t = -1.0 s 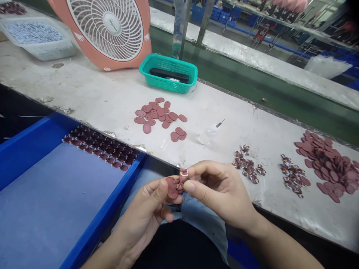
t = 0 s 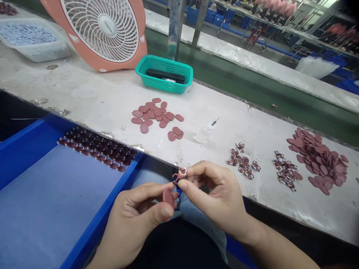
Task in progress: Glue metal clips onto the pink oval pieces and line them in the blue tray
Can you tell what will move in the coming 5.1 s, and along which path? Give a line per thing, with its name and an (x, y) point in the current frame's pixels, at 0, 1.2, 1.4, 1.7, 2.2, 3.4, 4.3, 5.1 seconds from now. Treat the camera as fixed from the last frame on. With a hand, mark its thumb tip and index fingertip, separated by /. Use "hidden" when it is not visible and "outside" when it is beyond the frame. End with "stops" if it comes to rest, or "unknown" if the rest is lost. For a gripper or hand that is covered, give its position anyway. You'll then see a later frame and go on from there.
pink oval piece: (168, 199) (161, 193) (161, 194) (162, 194) (163, 192) (168, 186) (161, 190) (155, 198)
metal clip: (179, 176) (170, 189) (169, 191) (168, 192) (168, 189) (175, 191) (169, 205) (161, 216)
left hand: (178, 203)/(175, 193) (160, 181)/(168, 197) (160, 181)/(167, 199) (161, 182)/(168, 196) (162, 180)/(169, 191) (171, 180)/(174, 180) (164, 190)/(171, 187) (158, 198)/(164, 200)
right hand: (180, 184)/(181, 179) (172, 195)/(170, 195) (173, 197)/(170, 195) (170, 197)/(169, 199) (173, 197)/(171, 196) (179, 194)/(176, 189) (174, 205)/(164, 201) (167, 214)/(158, 215)

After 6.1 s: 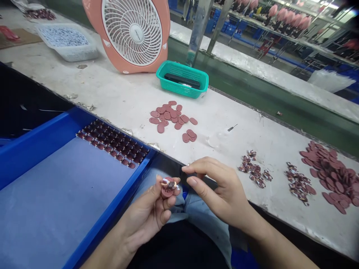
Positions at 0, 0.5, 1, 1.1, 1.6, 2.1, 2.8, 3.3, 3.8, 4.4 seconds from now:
pink oval piece: (167, 189) (168, 187) (167, 169) (160, 166) (117, 171) (130, 171) (131, 168) stops
metal clip: (170, 185) (170, 184) (167, 176) (155, 174) (118, 167) (132, 170) hidden hidden hidden hidden
clear glue bottle: (219, 137) (219, 137) (219, 137) (219, 137) (219, 137) (219, 137) (219, 137) (222, 142) (209, 177) (203, 191)
pink oval piece: (186, 138) (186, 138) (186, 138) (186, 138) (186, 138) (186, 138) (186, 138) (186, 155) (187, 182) (181, 200)
left hand: (163, 180)/(172, 180) (162, 177)/(169, 183) (150, 169)/(160, 172) (146, 176)/(145, 178) (115, 168)/(116, 171) (136, 171)/(133, 172) (129, 161)/(129, 162) (184, 168)/(193, 154) (181, 192)/(191, 187) (178, 218)/(185, 194)
right hand: (190, 179)/(184, 172) (178, 193)/(173, 181) (171, 179)/(167, 173) (164, 177)/(160, 170) (131, 195)/(127, 187) (160, 186)/(155, 185) (219, 161)/(236, 149) (214, 144)/(217, 142) (191, 184)/(194, 177) (185, 203)/(190, 185)

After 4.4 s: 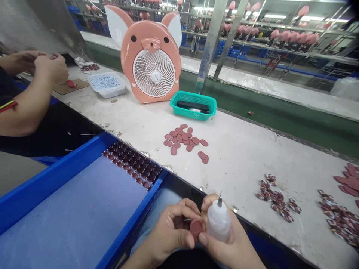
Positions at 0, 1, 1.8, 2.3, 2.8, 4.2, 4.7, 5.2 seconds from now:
clear glue bottle: (218, 222) (255, 243) (249, 236) hidden hidden (232, 165) (233, 168) (233, 168)
pink oval piece: (196, 229) (188, 207) (188, 211) (187, 211) (187, 212) hidden hidden (196, 208)
metal clip: hidden hidden hidden hidden hidden hidden (290, 198) (277, 206)
left hand: (194, 249)/(200, 223) (186, 208)/(192, 197) (189, 213)/(191, 201) stops
right hand: (201, 233)/(204, 213) outside/(238, 223) (255, 256)/(241, 219) unknown

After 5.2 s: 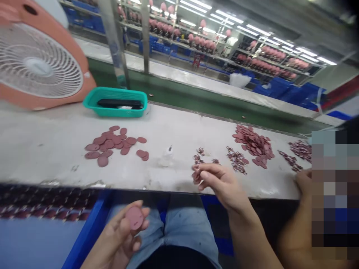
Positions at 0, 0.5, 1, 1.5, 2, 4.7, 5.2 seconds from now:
pink oval piece: (134, 218) (135, 232) (131, 235) (130, 235) (126, 246) hidden hidden
metal clip: (197, 176) (139, 225) (134, 233) (131, 235) (133, 256) hidden hidden
left hand: (134, 214)/(139, 205) (127, 229)/(147, 220) (124, 230)/(143, 228) (122, 230)/(141, 226) (125, 249)/(139, 235) unknown
right hand: (198, 171)/(191, 170) (146, 225)/(136, 220) (143, 232)/(126, 226) (139, 233)/(125, 234) (143, 252)/(127, 254) (196, 104)/(199, 103) (138, 96)/(139, 93)

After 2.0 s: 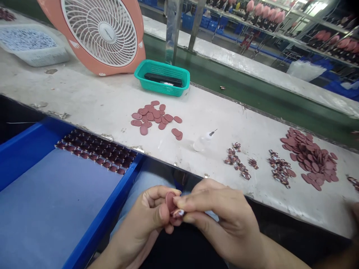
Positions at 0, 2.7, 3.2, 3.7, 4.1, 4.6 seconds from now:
pink oval piece: (171, 203) hidden hidden (121, 157) (125, 184) (114, 193)
metal clip: (178, 214) hidden hidden (125, 159) (128, 186) (122, 197)
small metal clips: (222, 87) hidden hidden (218, 115) hidden hidden
right hand: (189, 215)/(177, 210) (242, 91)/(245, 90) (178, 72)/(180, 69) (216, 110)/(216, 109) (186, 151)/(185, 136) (127, 205)/(116, 192)

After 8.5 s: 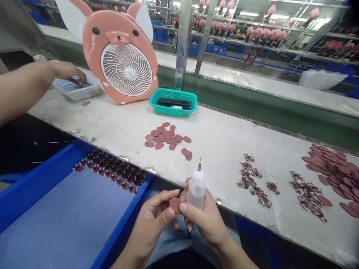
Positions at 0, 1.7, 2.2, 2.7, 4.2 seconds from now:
clear glue bottle: (196, 193) hidden hidden (234, 236) (211, 156)
pink oval piece: (175, 205) (169, 208) (169, 211) (169, 210) hidden
left hand: (175, 205)/(177, 195) (164, 204)/(171, 198) (166, 205)/(172, 199) (168, 207)/(173, 200) unknown

